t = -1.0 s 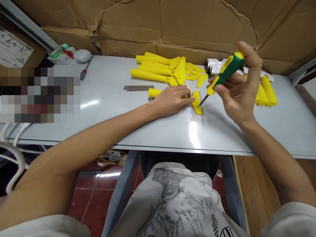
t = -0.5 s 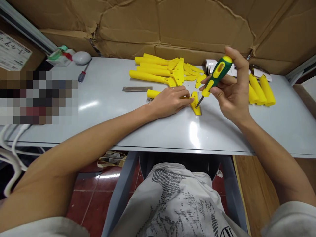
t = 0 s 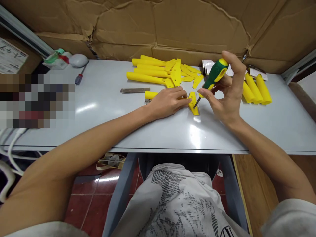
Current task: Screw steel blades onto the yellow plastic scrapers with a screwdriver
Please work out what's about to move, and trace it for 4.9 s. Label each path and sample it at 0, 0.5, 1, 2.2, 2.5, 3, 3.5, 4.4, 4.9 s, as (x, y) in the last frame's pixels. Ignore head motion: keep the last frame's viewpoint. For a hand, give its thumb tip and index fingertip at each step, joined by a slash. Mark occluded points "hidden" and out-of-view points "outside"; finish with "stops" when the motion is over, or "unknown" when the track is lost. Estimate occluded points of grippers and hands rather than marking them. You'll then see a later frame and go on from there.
green and yellow screwdriver: (211, 81) (216, 76) (211, 79) (214, 79) (211, 77) (212, 81) (212, 80) stops
right hand: (194, 98)/(220, 56) (211, 88)/(229, 46) (213, 89)/(221, 52) (215, 88)/(224, 54) (212, 90)/(219, 54) (199, 90)/(222, 63) (210, 89)/(218, 59) (214, 91)/(219, 53) (210, 87)/(216, 56)

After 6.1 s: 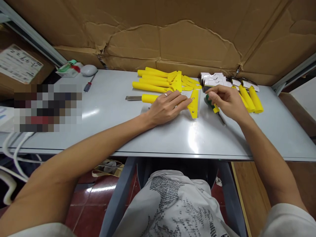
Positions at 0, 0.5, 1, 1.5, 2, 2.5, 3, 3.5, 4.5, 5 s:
yellow plastic scraper with steel blade: (192, 105) (194, 107) (193, 110) (193, 108) (169, 75) (149, 53) (160, 81) (176, 94) stops
left hand: (187, 108)/(192, 100) (188, 110)/(193, 105) (183, 114)/(192, 110) (180, 109)/(191, 107) (167, 84)/(170, 69) (151, 77)/(156, 64) (175, 80)/(169, 93) (186, 98)/(184, 93) (193, 104)/(183, 101) (187, 99)/(183, 100)
right hand: (205, 95)/(204, 97) (197, 104)/(202, 104) (194, 109)/(201, 109) (192, 103)/(203, 108) (195, 100)/(197, 109) (162, 104)/(160, 108) (177, 94)/(183, 92) (182, 102)/(189, 102) (186, 102)/(187, 107) (189, 92)/(187, 106)

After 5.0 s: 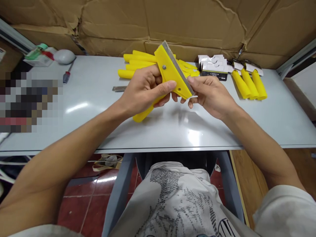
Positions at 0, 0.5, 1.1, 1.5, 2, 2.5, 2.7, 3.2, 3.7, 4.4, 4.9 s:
yellow plastic scraper with steel blade: (168, 76) (167, 73) (167, 72) (168, 72) (165, 69) (134, 44) (142, 51) (167, 77) stops
left hand: (181, 85)/(177, 87) (181, 83)/(175, 80) (176, 76)/(173, 82) (176, 78)/(172, 69) (178, 80)/(171, 81) (143, 37)/(147, 60) (164, 54)/(153, 67) (188, 84)/(176, 92) (192, 88)/(177, 91) (192, 89)/(175, 92) (187, 90)/(175, 91)
right hand: (184, 75)/(182, 94) (175, 92)/(178, 90) (178, 93)/(179, 90) (178, 86)/(180, 87) (179, 81)/(180, 84) (156, 100)/(155, 103) (165, 101)/(159, 103) (187, 84)/(180, 84) (184, 85)/(183, 86) (181, 85)/(181, 86) (181, 88)/(183, 80)

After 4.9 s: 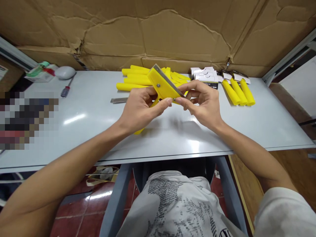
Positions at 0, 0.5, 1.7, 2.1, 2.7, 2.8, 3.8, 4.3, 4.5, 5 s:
green and yellow screwdriver: hidden hidden (204, 97) (207, 85) (203, 87) (202, 83) (193, 80) (192, 80) (195, 81) (198, 81)
yellow plastic scraper with steel blade: (162, 91) (164, 95) (181, 115) (181, 120) (181, 121) (184, 120) (181, 117) stops
left hand: (180, 101)/(170, 103) (176, 104)/(163, 105) (178, 110)/(173, 114) (177, 112)/(171, 118) (178, 113)/(172, 117) (179, 113)/(173, 117) (178, 111)/(174, 114) (179, 111)/(171, 115) stops
right hand: (174, 101)/(176, 92) (173, 105)/(178, 100) (195, 95)/(197, 83) (206, 80)/(211, 63) (201, 90)/(212, 61) (196, 93)/(207, 60) (189, 91)/(197, 55) (196, 82)/(192, 56) (195, 84)/(199, 59) (200, 76)/(203, 60)

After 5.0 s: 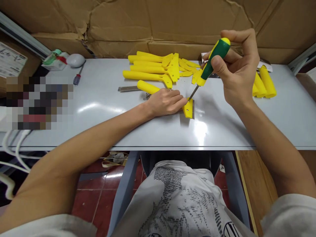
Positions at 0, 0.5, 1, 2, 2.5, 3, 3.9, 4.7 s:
green and yellow screwdriver: (210, 66) (205, 63) (207, 64) (207, 64) (225, 53) (254, 43) (233, 55) (229, 57)
yellow plastic scraper with steel blade: (188, 108) (188, 108) (188, 108) (188, 109) (189, 110) (197, 102) (182, 113) (182, 113)
left hand: (186, 101)/(178, 105) (186, 101)/(178, 106) (186, 101)/(178, 106) (187, 102)/(178, 106) (182, 102)/(179, 107) (188, 103)/(191, 102) (160, 91)/(158, 83) (154, 102)/(150, 95)
right hand: (214, 56)/(219, 38) (214, 64)/(208, 29) (203, 75)/(209, 27) (203, 78)/(211, 24) (213, 53)/(242, 10) (264, 21)/outside (237, 45)/(253, 31) (229, 47)/(248, 23)

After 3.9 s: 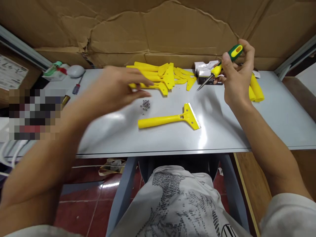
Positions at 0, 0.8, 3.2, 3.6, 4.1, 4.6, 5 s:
green and yellow screwdriver: (222, 65) (217, 68) (200, 76) (197, 77) (199, 76) (208, 76) (206, 80)
yellow plastic scraper with steel blade: (178, 118) (178, 118) (185, 111) stops
left hand: (156, 99)/(154, 92) (151, 108)/(148, 102) (179, 112)/(181, 108) stops
right hand: (223, 58)/(238, 44) (215, 61)/(231, 40) (192, 83)/(205, 53) (191, 88)/(202, 51) (184, 90)/(204, 54) (210, 82)/(222, 52) (198, 80)/(219, 61)

